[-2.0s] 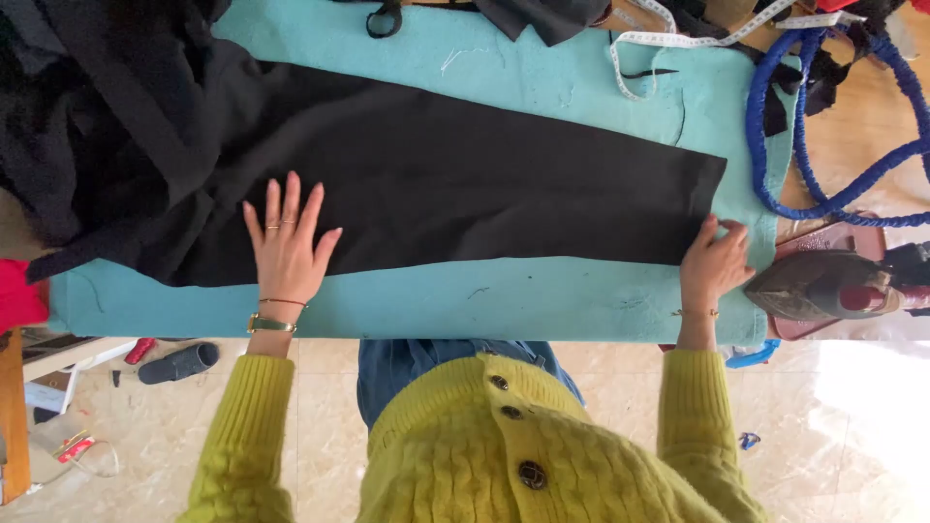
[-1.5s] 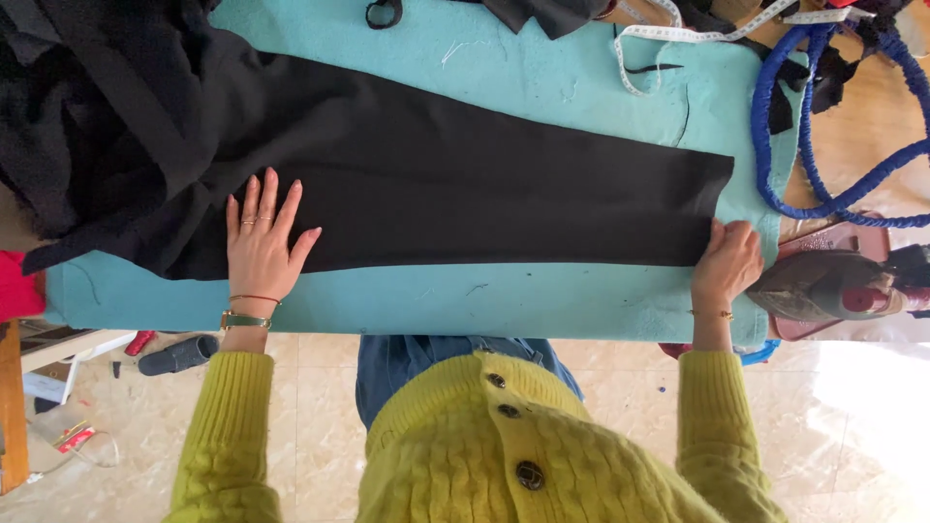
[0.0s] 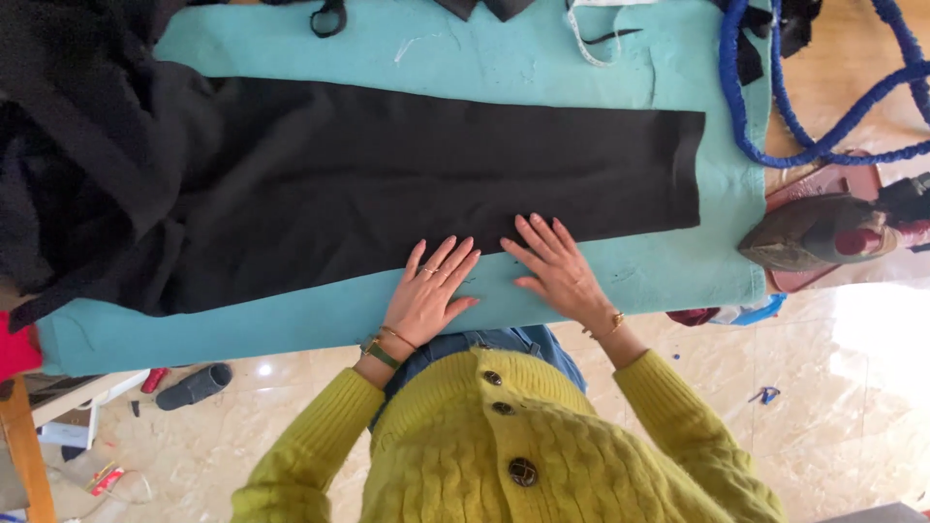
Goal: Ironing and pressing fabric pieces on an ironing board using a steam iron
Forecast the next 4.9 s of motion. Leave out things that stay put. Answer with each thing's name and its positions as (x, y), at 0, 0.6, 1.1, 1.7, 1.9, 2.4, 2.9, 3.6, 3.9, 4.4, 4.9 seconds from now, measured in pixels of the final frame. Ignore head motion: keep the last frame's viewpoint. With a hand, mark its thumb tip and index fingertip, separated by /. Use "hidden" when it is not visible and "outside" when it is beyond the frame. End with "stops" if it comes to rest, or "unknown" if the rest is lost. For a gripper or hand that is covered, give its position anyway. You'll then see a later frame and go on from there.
black trousers: (400, 182) (394, 184) (393, 192) (401, 191) (410, 190) (407, 190) (382, 187) (374, 183) (371, 183) (384, 181) (384, 181)
left hand: (478, 302)/(480, 253) (439, 206)/(437, 178) (479, 230)/(478, 182) (380, 175)/(362, 137) (367, 172)/(344, 133) (389, 181)/(343, 131) (301, 146)/(289, 124) (180, 80)/(191, 77) (208, 63)/(192, 66) (401, 224)/(386, 180) (304, 237)/(275, 199)
right hand: (509, 289)/(500, 243) (477, 190)/(465, 166) (676, 149)/(705, 136) (681, 162)/(693, 166) (716, 145)/(724, 156) (707, 145)/(735, 134) (625, 149)/(643, 119) (609, 149)/(625, 120) (609, 148)/(625, 119) (613, 151)/(631, 118) (605, 177)/(625, 143)

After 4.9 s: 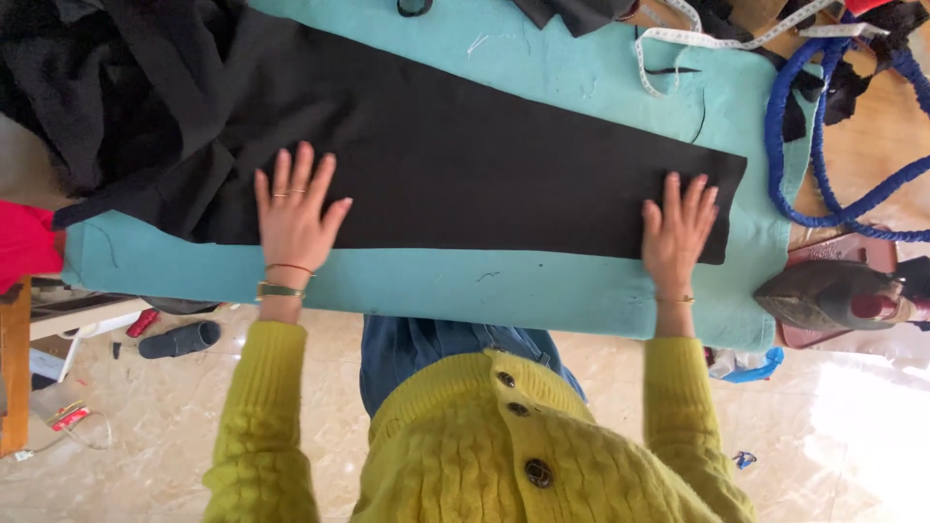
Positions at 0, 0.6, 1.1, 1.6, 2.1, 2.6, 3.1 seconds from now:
crumpled dark grey garment: (574, 13) (574, 13) (574, 13) (574, 13) (574, 13) outside outside
left hand: (348, 200)/(331, 157) (518, 288)/(528, 244) (510, 282)/(522, 242) (478, 210)/(472, 164) (336, 190)/(318, 142) (427, 204)/(406, 158) (434, 204)/(406, 154)
right hand: (646, 203)/(671, 173) (517, 291)/(537, 244) (676, 252)/(704, 225) (670, 216)/(699, 186) (657, 192)/(694, 159) outside outside

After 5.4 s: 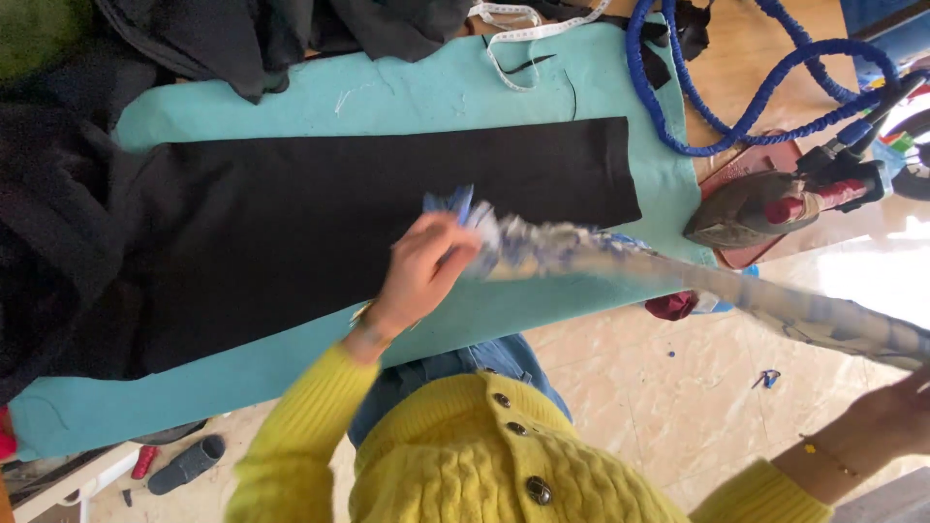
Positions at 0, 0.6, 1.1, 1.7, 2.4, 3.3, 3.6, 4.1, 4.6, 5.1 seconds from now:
blue and white floral cloth: (654, 270) (504, 315) (483, 332) (457, 278) (440, 266) (422, 270) stops
steam iron with red handle: (770, 206) (770, 206) (770, 206) (770, 206) (770, 206) (775, 210) (726, 228) (468, 244) (323, 281) (403, 290)
left hand: (472, 248)/(475, 248) (368, 345)/(369, 342) (309, 368)/(301, 364) (266, 267)/(248, 282) (433, 257)/(416, 223) (416, 281)/(389, 241) (307, 287)/(272, 254) (290, 285)/(248, 257) (236, 296)/(213, 269) (182, 324)/(183, 300)
right hand: outside (601, 292)/(609, 256) (660, 302)/(658, 288) (683, 174)/(689, 168) (426, 280)/(416, 232) (790, 210)/(794, 194) (724, 215)/(742, 212) (433, 266)/(455, 228) (270, 313)/(291, 270) (362, 324)/(385, 284)

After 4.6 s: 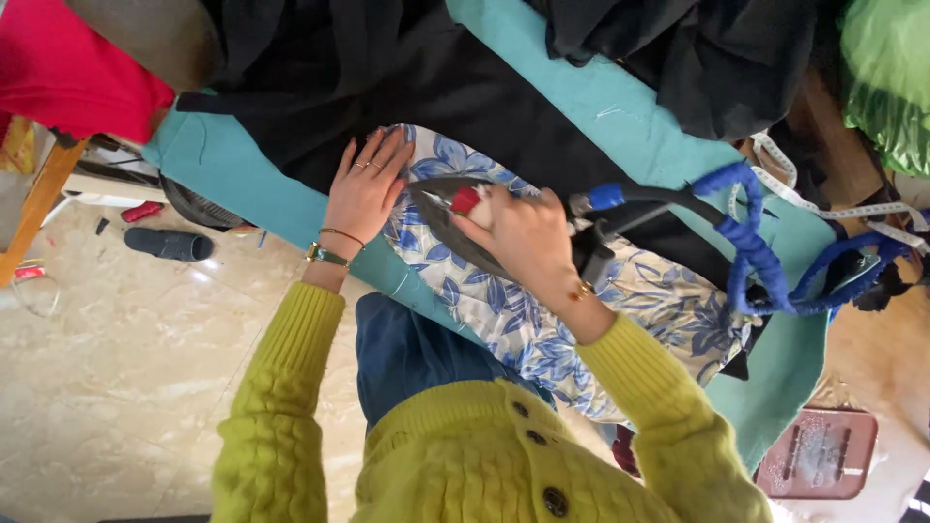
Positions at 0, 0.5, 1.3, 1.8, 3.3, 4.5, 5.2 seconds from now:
steam iron with red handle: (497, 230) (546, 289) (582, 262) (639, 287) (488, 266) (462, 251) (439, 229)
left hand: (408, 176)/(416, 142) (360, 162)/(381, 147) (439, 209)/(442, 178) (425, 207)/(420, 169) (259, 163)/(250, 166) (277, 177)/(250, 166) (278, 176)/(246, 165)
right hand: (453, 220)/(494, 203) (505, 289)/(548, 275) (541, 252)/(583, 235) (606, 290)/(652, 276) (461, 266)/(504, 246) (432, 251)/(479, 235) (399, 229)/(440, 203)

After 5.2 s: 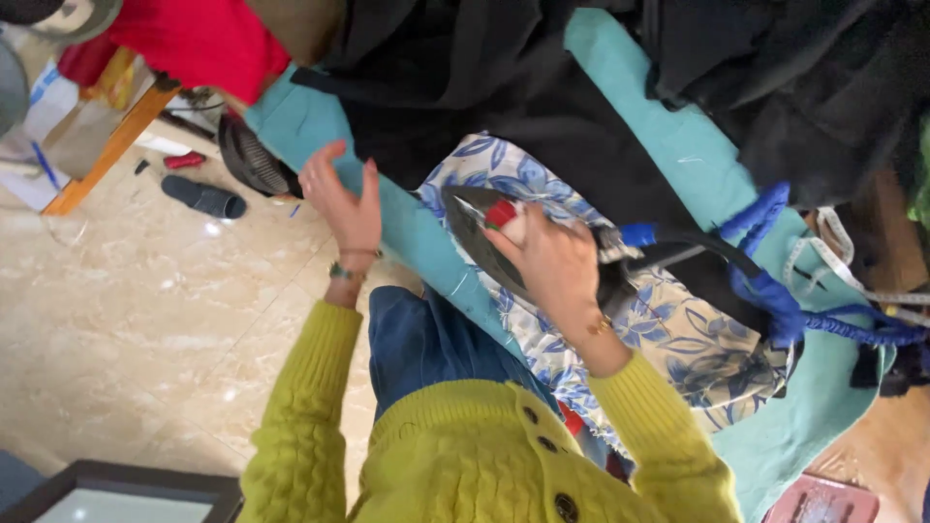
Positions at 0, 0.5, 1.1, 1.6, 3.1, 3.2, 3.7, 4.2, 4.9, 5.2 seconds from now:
steam iron with red handle: (526, 244) (646, 285) (655, 342) (660, 362) outside stops
left hand: (370, 162)/(345, 146) (538, 247)/(544, 214) (540, 259)/(547, 229) (544, 281)/(564, 249) (611, 395)/(649, 376) (620, 394)/(659, 374) (669, 372)/(709, 351) (633, 325)/(701, 331) (619, 326)/(680, 327) (615, 325)/(679, 328)
right hand: (482, 236)/(525, 218) (612, 266)/(666, 262) (623, 338)/(663, 339) (617, 361)/(659, 357) outside outside (785, 404)/(818, 395) (791, 409)/(809, 410) (773, 425)/(807, 426) (762, 389)/(802, 385)

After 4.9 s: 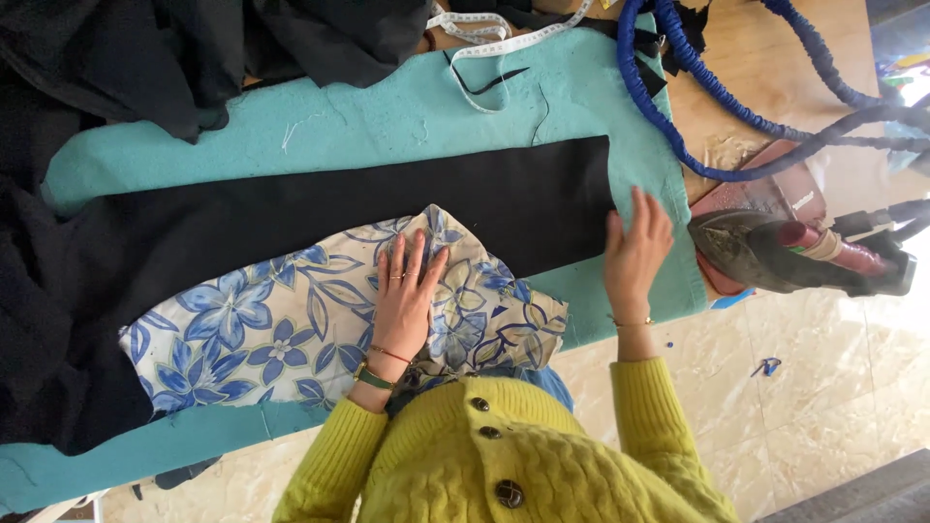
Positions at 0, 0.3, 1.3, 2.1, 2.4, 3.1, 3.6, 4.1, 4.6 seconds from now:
blue and white floral cloth: (363, 312) (363, 312) (381, 310) (459, 209) (455, 216) stops
steam iron with red handle: (788, 251) (788, 251) (788, 251) (788, 251) (788, 251) (793, 245) (575, 178) (461, 167) (465, 169)
left hand: (421, 291)/(448, 249) (419, 294)/(447, 251) (334, 259)/(327, 256) (369, 160)/(352, 134) (470, 220)/(456, 170) (458, 229)/(438, 186) (445, 247)/(420, 208) (312, 241)/(294, 219) (226, 291)/(183, 287)
right hand: (608, 218)/(626, 193) (573, 200)/(596, 161) (558, 279)/(565, 288) (633, 115)/(624, 85) (520, 190)/(517, 146) (790, 247)/(813, 236) (566, 189)/(586, 140) (431, 174)/(461, 137) (435, 172)/(461, 124)

